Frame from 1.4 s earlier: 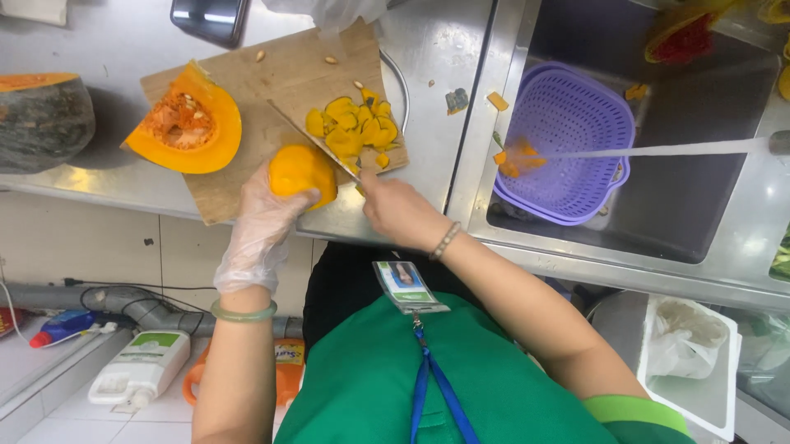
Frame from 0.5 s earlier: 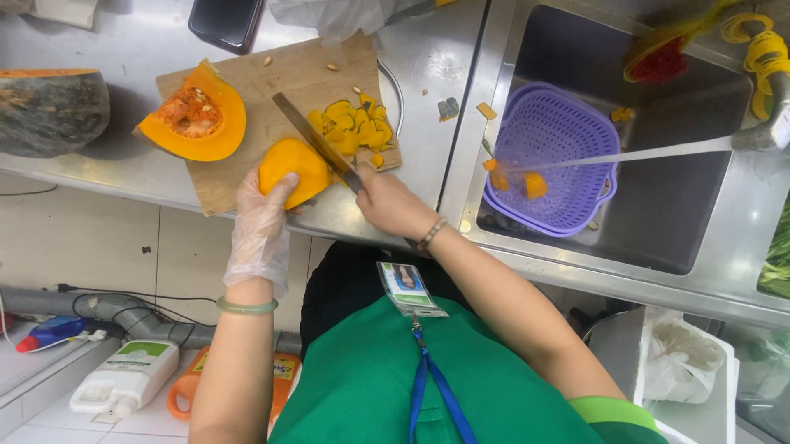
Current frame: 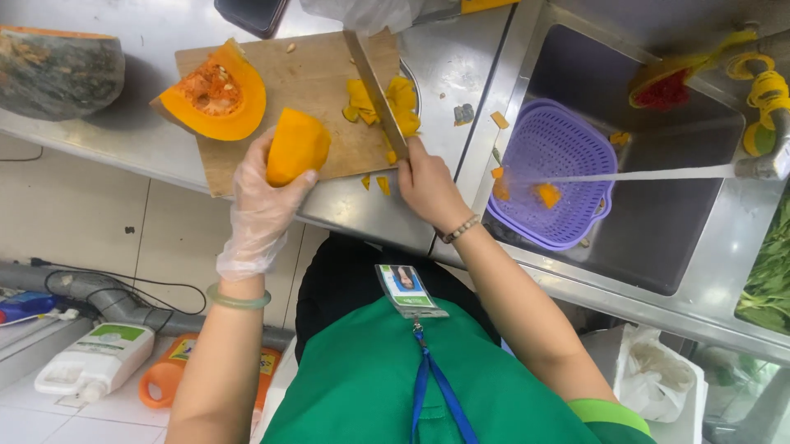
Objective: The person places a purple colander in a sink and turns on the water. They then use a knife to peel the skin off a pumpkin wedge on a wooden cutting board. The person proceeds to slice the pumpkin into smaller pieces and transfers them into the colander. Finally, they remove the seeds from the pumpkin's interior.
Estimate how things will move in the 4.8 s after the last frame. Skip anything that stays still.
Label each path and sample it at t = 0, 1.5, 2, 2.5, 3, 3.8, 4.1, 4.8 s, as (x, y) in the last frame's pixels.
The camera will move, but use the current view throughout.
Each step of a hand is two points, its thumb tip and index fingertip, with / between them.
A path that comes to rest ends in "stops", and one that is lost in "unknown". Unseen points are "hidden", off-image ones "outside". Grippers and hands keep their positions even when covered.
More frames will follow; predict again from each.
large kitchen knife: (377, 95) (351, 155) (358, 145) (324, 129) (392, 148) (513, 185) (630, 277) hidden
peeled pumpkin piece: (298, 147) (360, 153) (371, 166) (342, 145) (326, 140) (434, 175) (545, 201) (542, 184)
left hand: (320, 177)/(285, 134) (347, 169)/(329, 157) (347, 172)/(341, 177) (318, 147)/(311, 132) (303, 138)/(299, 131) (469, 171)/(451, 162) (575, 213)/(547, 197) (554, 267)/(570, 240)
right hand: (394, 173)/(395, 161) (392, 220)/(393, 212) (393, 219)/(394, 209) (364, 194)/(368, 171) (426, 194)/(426, 198) (515, 257)/(508, 257) (595, 319)/(589, 313) outside

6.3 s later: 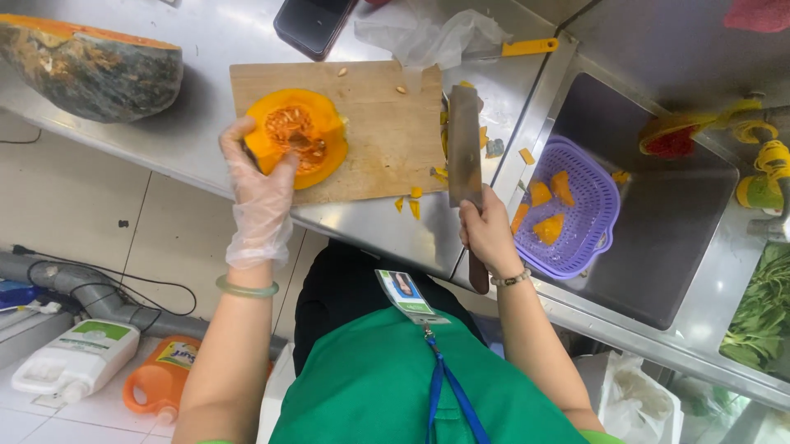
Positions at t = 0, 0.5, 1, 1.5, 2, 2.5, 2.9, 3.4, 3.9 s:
large kitchen knife: (464, 148) (379, 157) (361, 160) (356, 156) (365, 137) (379, 166) (374, 165) (363, 152) (362, 162)
pumpkin wedge with seeds: (295, 138) (358, 148) (358, 147) (359, 146) (313, 158) (312, 160) (325, 153) (329, 168) (332, 165)
left hand: (296, 157)/(253, 123) (357, 166)/(319, 141) (355, 158)/(323, 142) (353, 158)/(325, 141) (305, 160)/(274, 131) (328, 181)/(263, 131) (342, 171)/(298, 131) (354, 200)/(291, 151) (358, 198)/(292, 135)
right hand: (460, 206)/(455, 199) (417, 225)/(417, 216) (416, 228)/(418, 227) (407, 211)/(404, 201) (401, 190)/(405, 184) (417, 218)/(415, 217) (409, 220)/(407, 223) (400, 215)/(399, 219) (405, 222)/(406, 219)

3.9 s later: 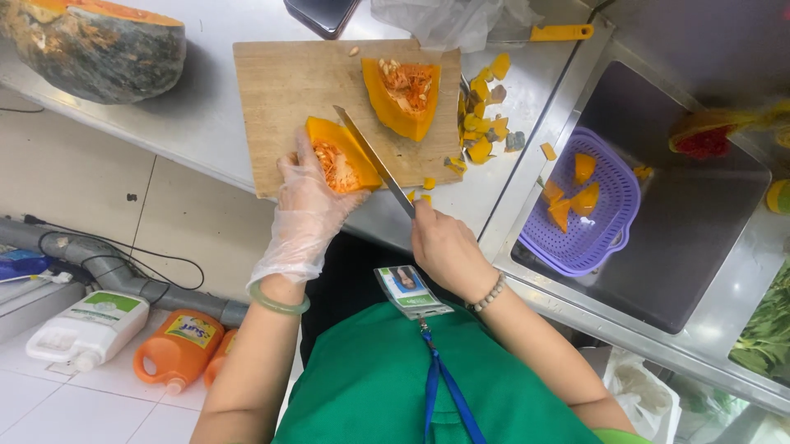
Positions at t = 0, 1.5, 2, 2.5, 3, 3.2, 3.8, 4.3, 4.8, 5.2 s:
large kitchen knife: (373, 159) (380, 153) (369, 167) (361, 165) (352, 172) (346, 159) (351, 153) (368, 135) (347, 154) (363, 139)
pumpkin wedge with seeds: (341, 158) (330, 147) (325, 172) (323, 171) (336, 167) (336, 166) (332, 162) stops
left hand: (367, 197)/(299, 126) (296, 160)/(301, 127) (315, 177)/(325, 168) (348, 201)/(318, 150) (341, 183)/(316, 144) (340, 182)/(317, 143) (352, 183)/(321, 138) (355, 195)/(327, 131) (364, 184)/(310, 127) (362, 186)/(316, 127)
right hand: (416, 225)/(416, 221) (414, 213)/(414, 219) (410, 229)/(410, 223) (412, 240)/(411, 225) (405, 242)/(403, 218) (395, 224)/(396, 204) (402, 223)/(402, 213) (407, 203)/(407, 197) (402, 216)/(399, 195) (405, 201)/(405, 197)

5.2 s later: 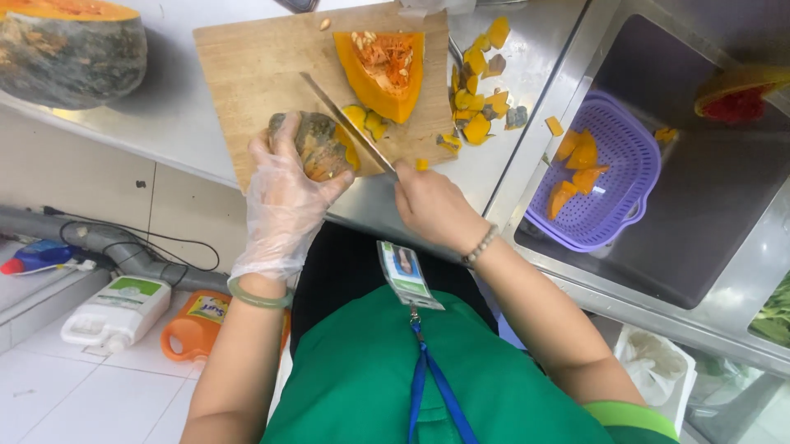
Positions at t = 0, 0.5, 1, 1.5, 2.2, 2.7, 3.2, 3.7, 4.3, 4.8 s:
large kitchen knife: (348, 123) (319, 118) (338, 127) (336, 107) (305, 111) (315, 131) (322, 79) (327, 113) (336, 152) (301, 138)
pumpkin wedge with seeds: (316, 146) (310, 139) (311, 138) (308, 138) (310, 145) (316, 142) (309, 141) (298, 148) (267, 134) (265, 136)
left hand: (349, 176)/(294, 114) (349, 176)/(291, 102) (344, 171)/(284, 104) (337, 178)/(286, 100) (341, 173)/(281, 108) (335, 184)/(295, 123) (328, 183)/(290, 115) (332, 182)/(239, 122) (263, 126)/(244, 85) (288, 141)/(248, 95)
right hand: (397, 190)/(398, 184) (382, 186)/(379, 179) (383, 203)/(386, 194) (378, 178)/(380, 164) (371, 184)/(366, 169) (387, 196)/(384, 190) (371, 157)/(370, 145) (380, 183)/(380, 176) (383, 210)/(387, 210) (362, 215)/(358, 203)

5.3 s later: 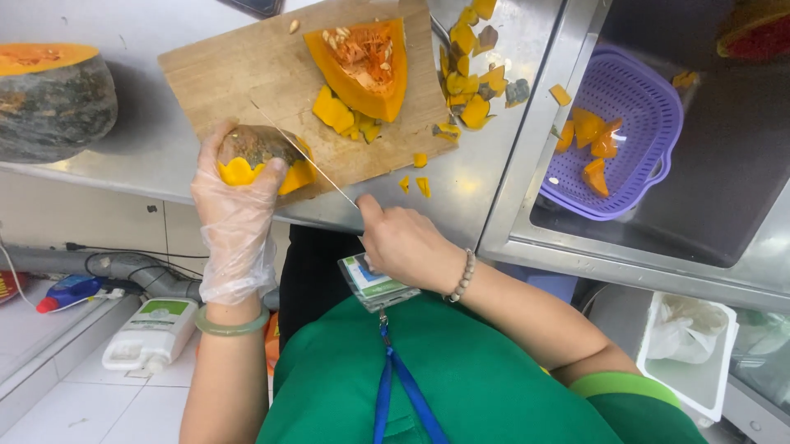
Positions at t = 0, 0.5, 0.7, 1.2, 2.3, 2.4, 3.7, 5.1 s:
large kitchen knife: (304, 154) (295, 137) (301, 142) (282, 133) (265, 146) (259, 143) (313, 138) (282, 127)
left hand: (284, 166)/(235, 127) (291, 173)/(240, 129) (279, 177)/(234, 124) (278, 175)/(240, 128) (278, 174)/(254, 138) (278, 174)/(253, 138) (292, 174)/(224, 107) (304, 190)/(231, 118)
right hand: (374, 233)/(370, 214) (359, 208)/(355, 194) (364, 210)/(361, 197) (351, 201)/(348, 191) (346, 214)/(339, 199) (338, 208)/(331, 194) (383, 205)/(374, 183) (364, 199)/(352, 176)

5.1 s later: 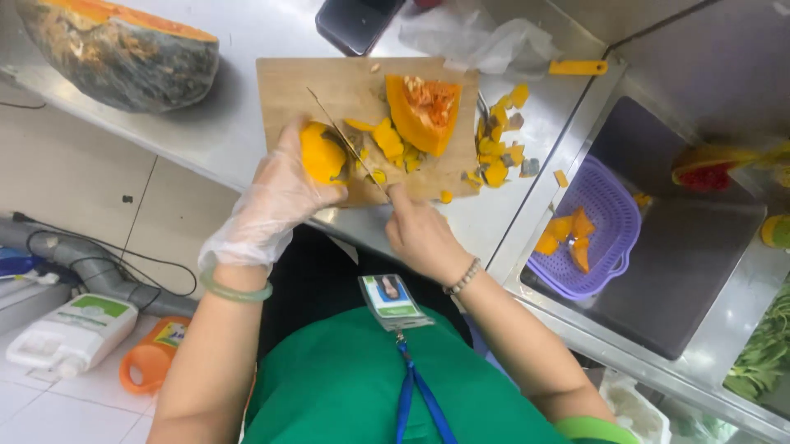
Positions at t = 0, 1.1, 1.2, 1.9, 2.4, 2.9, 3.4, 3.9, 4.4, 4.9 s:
large kitchen knife: (344, 137) (337, 143) (336, 163) (335, 122) (340, 175) (349, 145) (331, 179) (325, 138) (327, 166) (322, 143)
pumpkin wedge with seeds: (323, 154) (328, 165) (327, 161) (328, 166) (317, 168) (319, 186) (322, 175) (321, 173) (312, 186) (318, 173)
left hand: (358, 191)/(311, 117) (341, 170)/(310, 129) (337, 165)/(309, 129) (330, 165)/(303, 131) (323, 168)/(292, 142) (311, 187)/(287, 156) (323, 174)/(290, 156) (330, 172)/(291, 155) (323, 184)/(308, 168) (329, 167)/(317, 159)
right hand: (396, 215)/(390, 193) (389, 227)/(381, 206) (395, 242)/(384, 216) (372, 199)/(369, 183) (392, 250)/(384, 235) (386, 211)/(381, 197) (386, 253)/(382, 231) (374, 213)/(372, 200) (397, 226)/(387, 206) (381, 220)/(375, 202)

